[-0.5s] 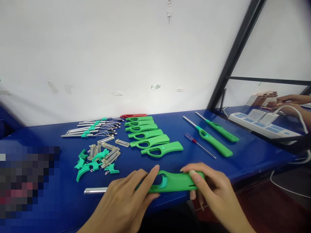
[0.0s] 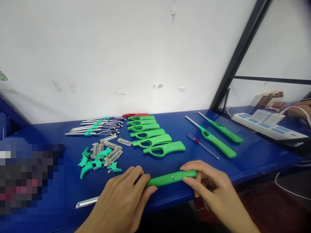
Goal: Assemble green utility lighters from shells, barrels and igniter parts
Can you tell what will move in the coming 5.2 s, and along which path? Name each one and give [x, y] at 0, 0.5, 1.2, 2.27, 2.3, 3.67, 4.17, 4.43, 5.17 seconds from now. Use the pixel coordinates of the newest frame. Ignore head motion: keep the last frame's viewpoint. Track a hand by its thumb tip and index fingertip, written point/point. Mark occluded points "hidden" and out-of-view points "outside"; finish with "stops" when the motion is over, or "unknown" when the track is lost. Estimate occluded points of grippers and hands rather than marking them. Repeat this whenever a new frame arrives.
screwdriver with clear and red handle: [200, 144] [200, 144] [200, 144] [196, 138] [196, 138] [227, 145] [232, 143] [235, 142] [226, 142]
left hand: [152, 184]/[151, 185] [151, 187]/[153, 170] [116, 160]/[119, 158] [108, 159]/[113, 158] [108, 158]/[113, 158] [172, 155]/[175, 162] [180, 161]/[183, 162] [183, 166]/[186, 170] [191, 168]/[191, 173]
right hand: [184, 178]/[181, 174] [182, 178]/[180, 182] [209, 160]/[205, 161] [199, 140]/[195, 136] [196, 139]/[193, 134] [230, 132]/[232, 110] unknown

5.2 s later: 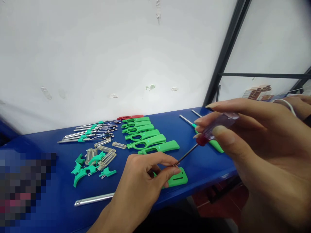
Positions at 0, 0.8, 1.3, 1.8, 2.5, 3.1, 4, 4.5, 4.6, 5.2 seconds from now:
assembled green utility lighter: [172, 181] [131, 191] [138, 186] [139, 184] [139, 184] [140, 181] [138, 182] [139, 174] [136, 179] [135, 185]
screwdriver with clear and red handle: [199, 142] [193, 152] [191, 156] [192, 158] [192, 155] [194, 153] [196, 160] [189, 155] [188, 155] [183, 153]
left hand: [180, 167]/[181, 172] [185, 173]/[188, 172] [185, 174]/[187, 174] [187, 174]/[188, 172] [184, 174]/[190, 171] [184, 174]/[194, 172] [182, 190]/[190, 176] [177, 170]/[184, 166] [176, 167]/[182, 169] [176, 165]/[183, 169]
right hand: [209, 129]/[212, 106] [193, 144]/[184, 129] [190, 155]/[177, 150] [193, 153]/[180, 146] [193, 145]/[181, 138] [195, 141]/[182, 131] [189, 150]/[198, 155] [172, 140]/[207, 150] [170, 139]/[205, 150] [189, 142]/[181, 140]

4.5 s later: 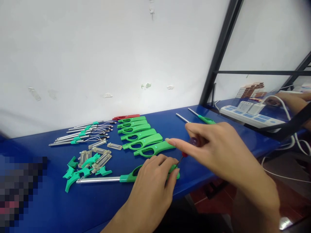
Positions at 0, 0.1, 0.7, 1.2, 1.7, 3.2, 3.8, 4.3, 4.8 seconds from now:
assembled green utility lighter: [134, 175] [131, 181] [131, 187] stops
screwdriver with clear and red handle: [184, 155] [182, 155] [178, 154] [178, 156] [180, 157] [180, 149] [179, 156] stops
right hand: [167, 140]/[202, 149] [164, 139]/[200, 149] [183, 141]/[176, 140] [179, 146]/[174, 142] [183, 149]/[179, 146] [173, 150]/[175, 144] [178, 145]/[169, 146] [180, 147]/[172, 140] [179, 144]/[168, 141]

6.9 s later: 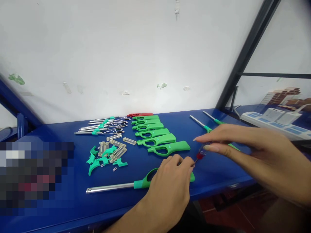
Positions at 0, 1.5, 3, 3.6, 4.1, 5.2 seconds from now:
assembled green utility lighter: [145, 181] [183, 178] [203, 133] [198, 131] stops
screwdriver with clear and red handle: [199, 157] [185, 156] [183, 158] [188, 163] [212, 150] [187, 139]
green shell cover half: [170, 148] [170, 148] [170, 149] [168, 138] [161, 144] [159, 177]
left hand: [187, 168]/[194, 171] [170, 186]/[178, 178] [151, 158]/[157, 158] [150, 145]/[153, 149] [144, 141]/[145, 149] [98, 137]/[98, 139]
right hand: [205, 147]/[197, 144] [199, 158]/[195, 154] [208, 139]/[210, 138] [192, 164]/[189, 161] [202, 140]/[207, 146] [187, 158]/[186, 158]

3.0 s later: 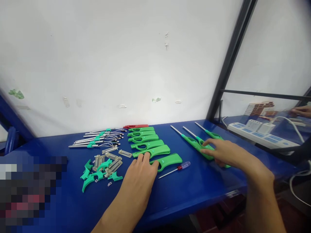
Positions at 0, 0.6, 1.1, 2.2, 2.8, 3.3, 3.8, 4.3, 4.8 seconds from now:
screwdriver with clear and red handle: [177, 170] [181, 174] [202, 161] [176, 152] stops
green shell cover half: [165, 161] [162, 150] [156, 156] [154, 172] stops
green shell base half: hidden [164, 163] [164, 163] [164, 167] [164, 167] [166, 164] [158, 181] [148, 203] [157, 197]
metal barrel with teal collar and wires: hidden hidden hidden hidden [94, 142] [59, 134] [76, 193] [92, 192] [99, 198]
left hand: [146, 171]/[153, 170] [145, 157]/[149, 162] [140, 154]/[140, 162] [95, 150]/[95, 152] [98, 148]/[100, 140] [71, 130]/[74, 128] [85, 187]/[93, 179] [95, 193]/[107, 177] [101, 199]/[113, 184]
right hand: [200, 150]/[202, 149] [185, 175]/[183, 172] [194, 151]/[198, 156] [181, 169]/[180, 169] [178, 169]/[179, 166] [184, 167]/[181, 167] unknown

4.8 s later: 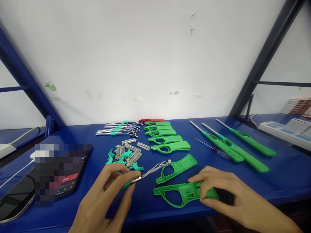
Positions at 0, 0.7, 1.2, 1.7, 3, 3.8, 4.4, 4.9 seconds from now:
metal barrel with teal collar and wires: [128, 184] [146, 189] stops
left hand: [130, 186]/[140, 173] [149, 192]/[161, 187] [149, 190]/[161, 185] [147, 192]/[160, 185] [146, 193]/[160, 186] [147, 193]/[161, 183] [147, 193]/[160, 183] [149, 191]/[163, 181]
right hand: [202, 201]/[203, 203] [200, 200]/[192, 182] [198, 198]/[193, 190] [195, 194]/[186, 180] [181, 183]/[180, 185] [184, 181]/[182, 177] [186, 189]/[188, 188] [185, 193]/[191, 193]

